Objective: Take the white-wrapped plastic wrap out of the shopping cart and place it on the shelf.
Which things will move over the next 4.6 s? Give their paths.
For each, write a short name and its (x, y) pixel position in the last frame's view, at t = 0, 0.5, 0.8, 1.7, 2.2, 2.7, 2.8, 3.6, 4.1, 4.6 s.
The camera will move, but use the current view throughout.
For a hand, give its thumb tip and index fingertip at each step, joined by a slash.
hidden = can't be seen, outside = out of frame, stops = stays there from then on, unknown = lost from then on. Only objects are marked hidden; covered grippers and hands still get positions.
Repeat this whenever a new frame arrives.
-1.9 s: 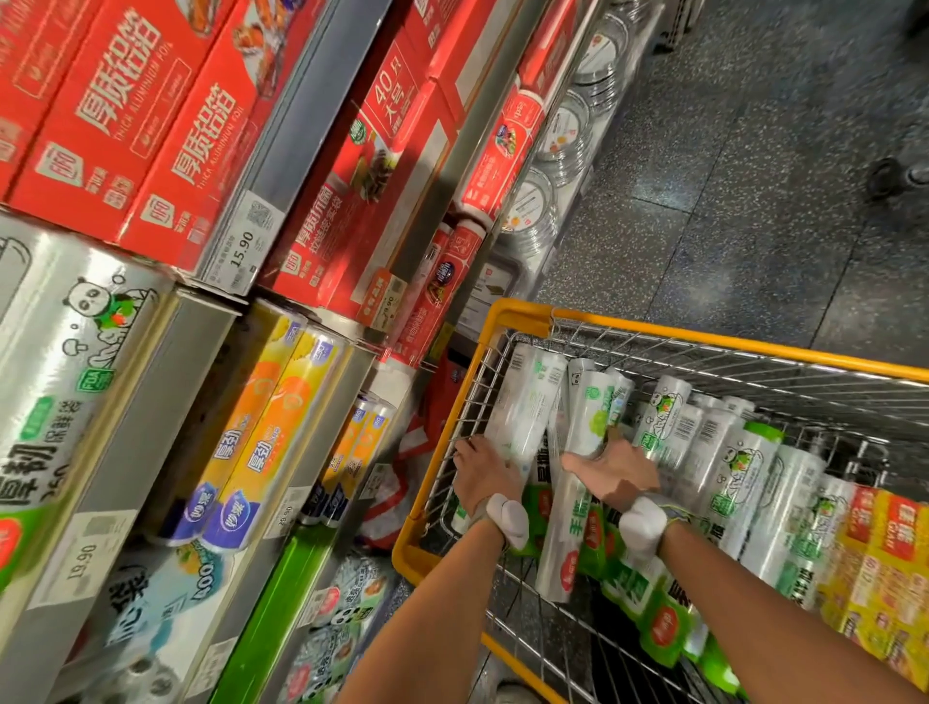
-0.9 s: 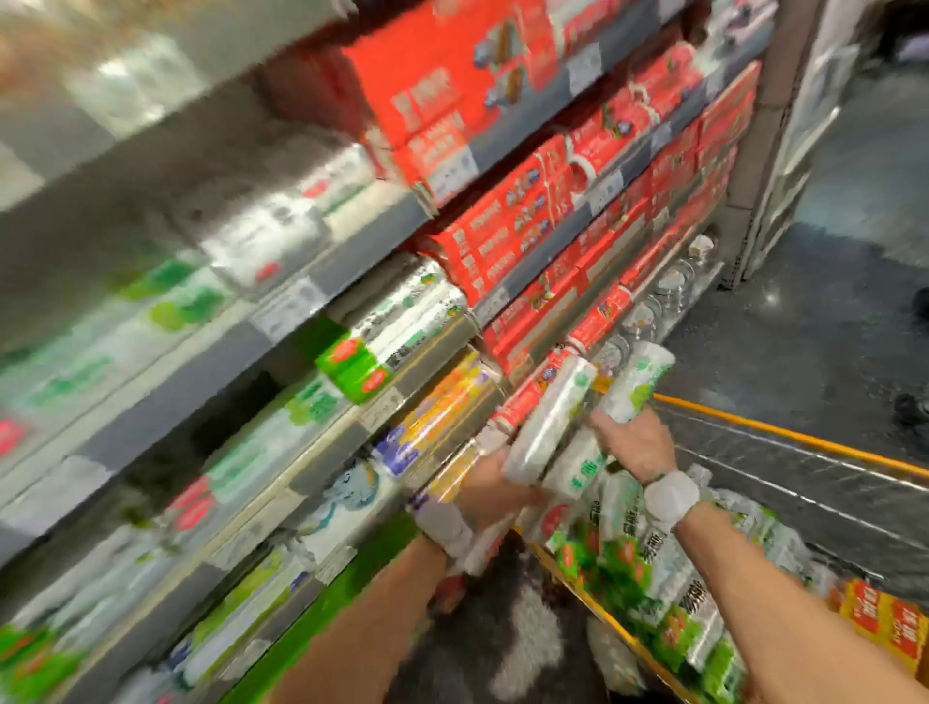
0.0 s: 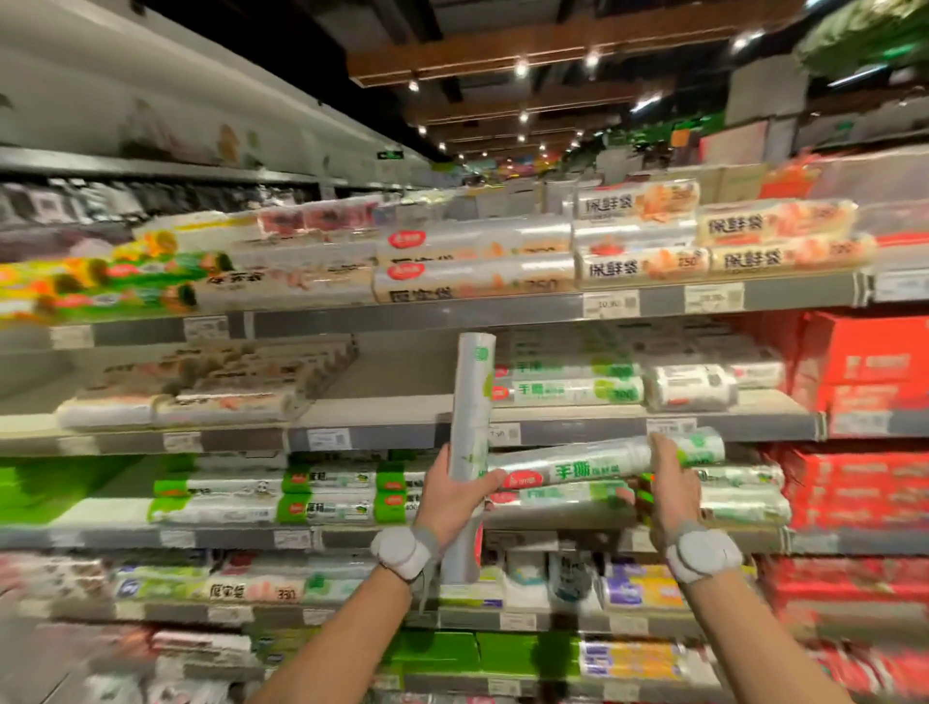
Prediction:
white plastic wrap roll with red logo: (602, 462) (570, 416) (559, 395) stops
white plastic wrap roll with red logo: (467, 457) (445, 404) (446, 393) (467, 400) (472, 402) (473, 404) (474, 404) (507, 418) (533, 378) (551, 356)
left hand: (503, 480)/(482, 453) (480, 410)/(452, 400) (482, 411)/(465, 402) (497, 422)/(486, 417) (501, 427)/(492, 421) (501, 429)/(491, 422) (501, 431)/(492, 423) (480, 478)/(482, 440) (483, 387)/(459, 362) (488, 362)/(461, 358)
right hand: (649, 431)/(653, 456) (628, 391)/(663, 408) (618, 379)/(654, 389) (606, 388)/(613, 375) (610, 391)/(611, 380) (608, 391)/(610, 383) (608, 392)/(609, 383) (553, 357)/(539, 354) (625, 352)/(618, 366) (613, 356)/(641, 353)

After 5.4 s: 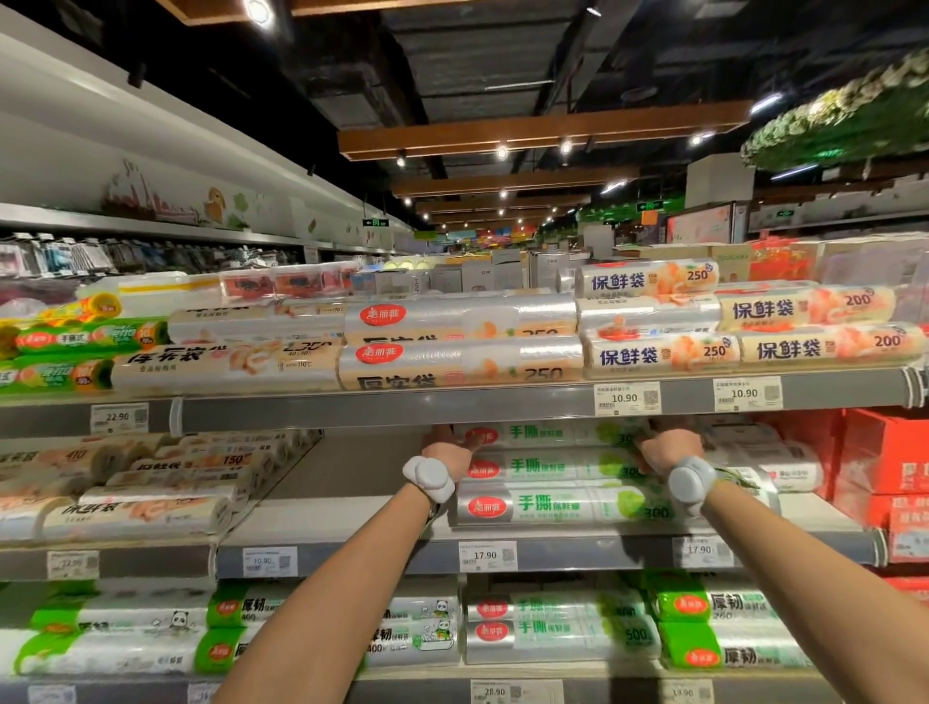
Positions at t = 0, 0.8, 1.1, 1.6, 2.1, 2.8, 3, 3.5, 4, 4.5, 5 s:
left hand: (449, 459)/(460, 462) (460, 464)/(460, 468) (475, 460)/(467, 468) (465, 476)/(447, 469) (492, 487)/(460, 479) (483, 491)/(450, 474) (547, 526)/(546, 517) outside outside outside outside
right hand: (653, 443)/(659, 462) (646, 456)/(652, 478) (638, 454)/(645, 479) (635, 463)/(650, 459) (617, 503)/(614, 484) (622, 511)/(617, 478) (642, 544)/(633, 531) outside outside outside outside

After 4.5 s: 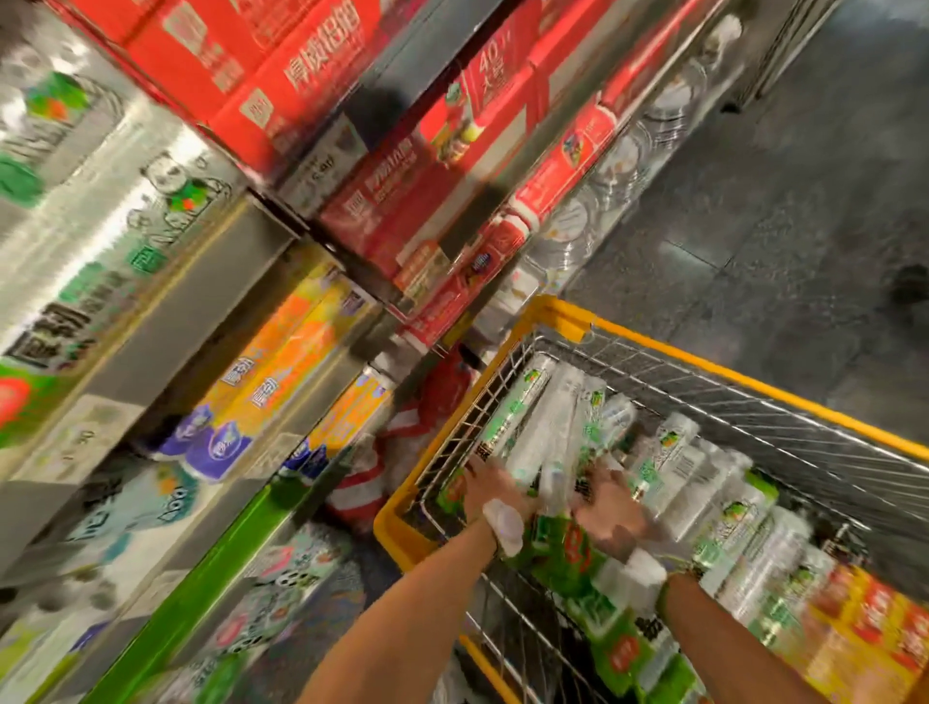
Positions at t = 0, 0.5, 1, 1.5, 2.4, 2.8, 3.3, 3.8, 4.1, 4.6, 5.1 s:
white plastic wrap roll with red logo: (560, 443) (565, 445) (174, 560) hidden hidden hidden hidden hidden hidden hidden hidden
left hand: (537, 492)/(494, 453) (496, 548)/(467, 472) outside unknown
right hand: (569, 480)/(586, 462) (572, 421)/(583, 424) (96, 562)/(194, 492) unknown

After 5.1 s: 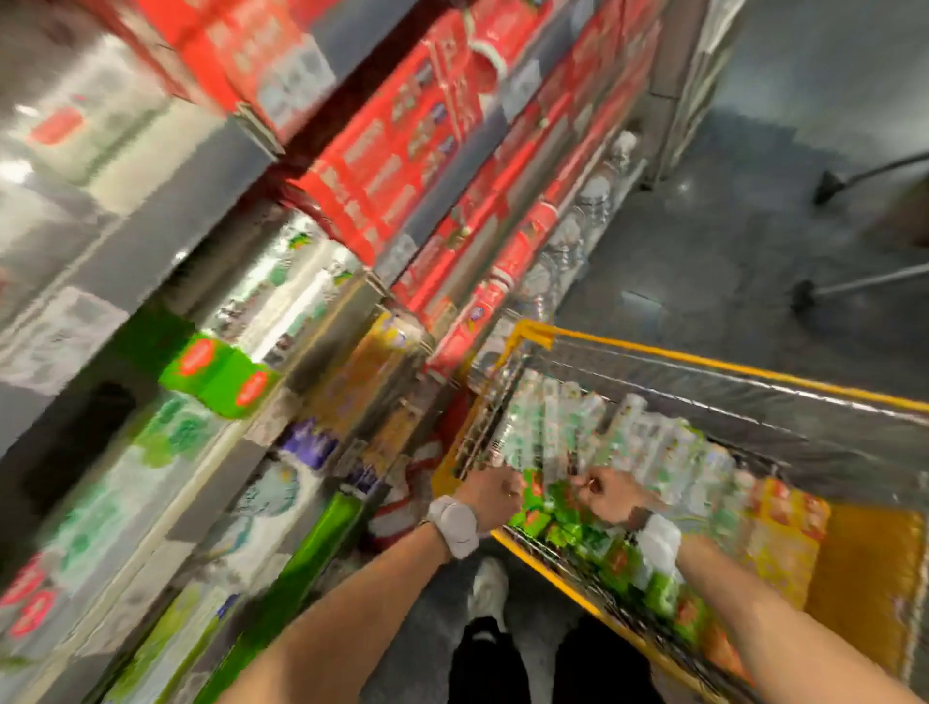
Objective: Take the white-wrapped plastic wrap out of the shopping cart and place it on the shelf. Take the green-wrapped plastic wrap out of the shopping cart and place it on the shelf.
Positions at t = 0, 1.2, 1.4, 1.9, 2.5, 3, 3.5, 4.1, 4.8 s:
yellow-rimmed wire shopping cart: (697, 501) (675, 684) outside outside (503, 703) stops
green-ended plastic wrap roll: hidden outside outside outside outside (513, 695) outside outside hidden
green-ended plastic wrap roll: hidden outside outside outside outside (459, 668) outside outside hidden
left hand: (514, 498)/(519, 494) (481, 696)/(470, 667) outside outside (450, 682)/(453, 665) (507, 653)/(480, 618) outside/(435, 678) outside outside
right hand: (578, 489)/(580, 495) outside outside outside (510, 703)/outside (528, 644)/(548, 668) (465, 625)/(486, 630) outside outside

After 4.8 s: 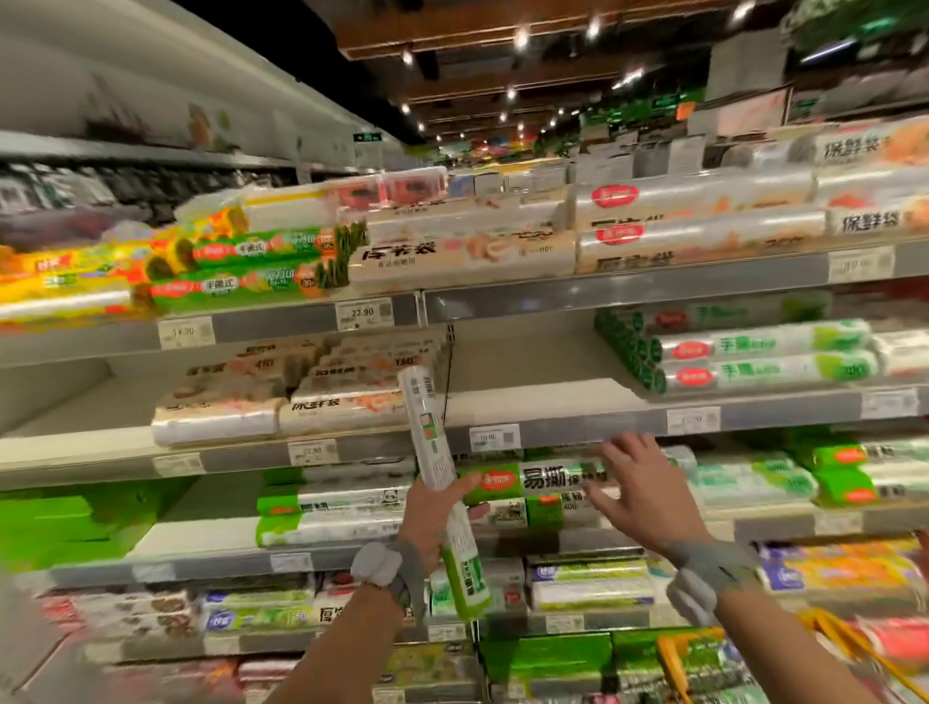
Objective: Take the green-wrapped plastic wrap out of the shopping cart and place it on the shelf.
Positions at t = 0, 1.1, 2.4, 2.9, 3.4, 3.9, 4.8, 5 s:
green-ended plastic wrap roll: (573, 473) (539, 344) (514, 332) stops
green-ended plastic wrap roll: (444, 494) (480, 389) (477, 390) (473, 385) (488, 359) (499, 356) (516, 346) (513, 346)
left hand: (484, 480)/(461, 465) (497, 364)/(482, 377) (486, 372)/(471, 370) (488, 367)/(488, 378) (467, 350)/(474, 356) (458, 343)/(463, 355) (491, 384)/(494, 389) (492, 382)/(494, 391)
right hand: (582, 480)/(589, 465) (524, 349)/(524, 335) (513, 330)/(507, 319) (495, 363)/(472, 345) (520, 349)/(504, 332) (520, 366)/(513, 339) (517, 350)/(522, 336) (513, 347)/(516, 335)

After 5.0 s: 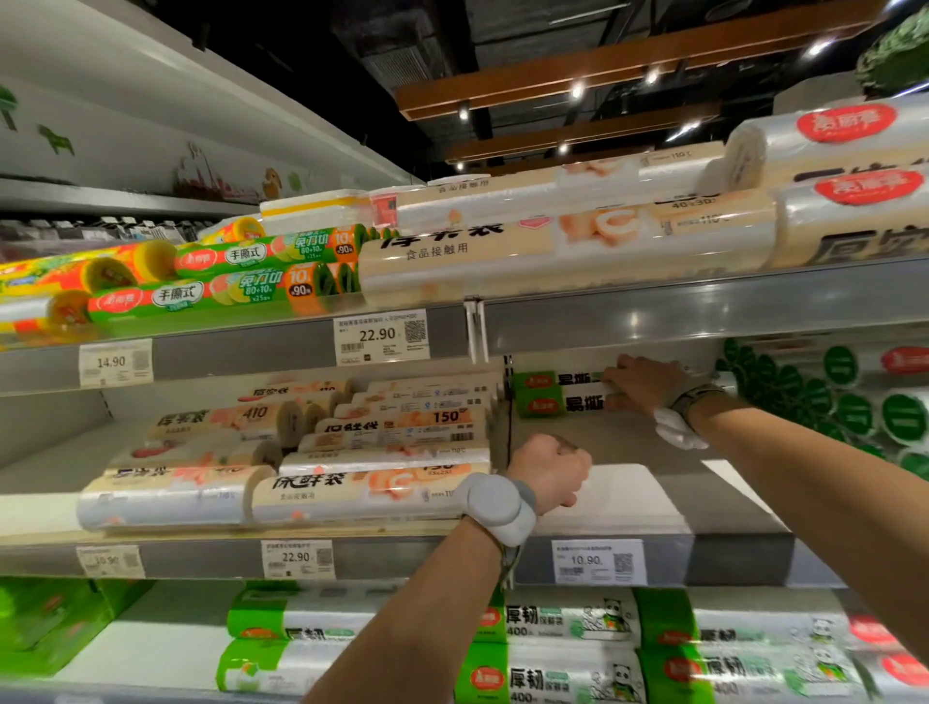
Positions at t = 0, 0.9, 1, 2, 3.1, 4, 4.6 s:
green-ended plastic wrap roll: (607, 399) (603, 389) (604, 387) (605, 385) (660, 385) hidden hidden
left hand: (581, 457)/(584, 471) (608, 459)/(603, 480) (611, 459)/(603, 484) (603, 462)/(596, 476) outside outside unknown
right hand: (603, 401)/(605, 384) (592, 391)/(590, 375) (592, 391)/(591, 375) (591, 394)/(589, 376) outside unknown

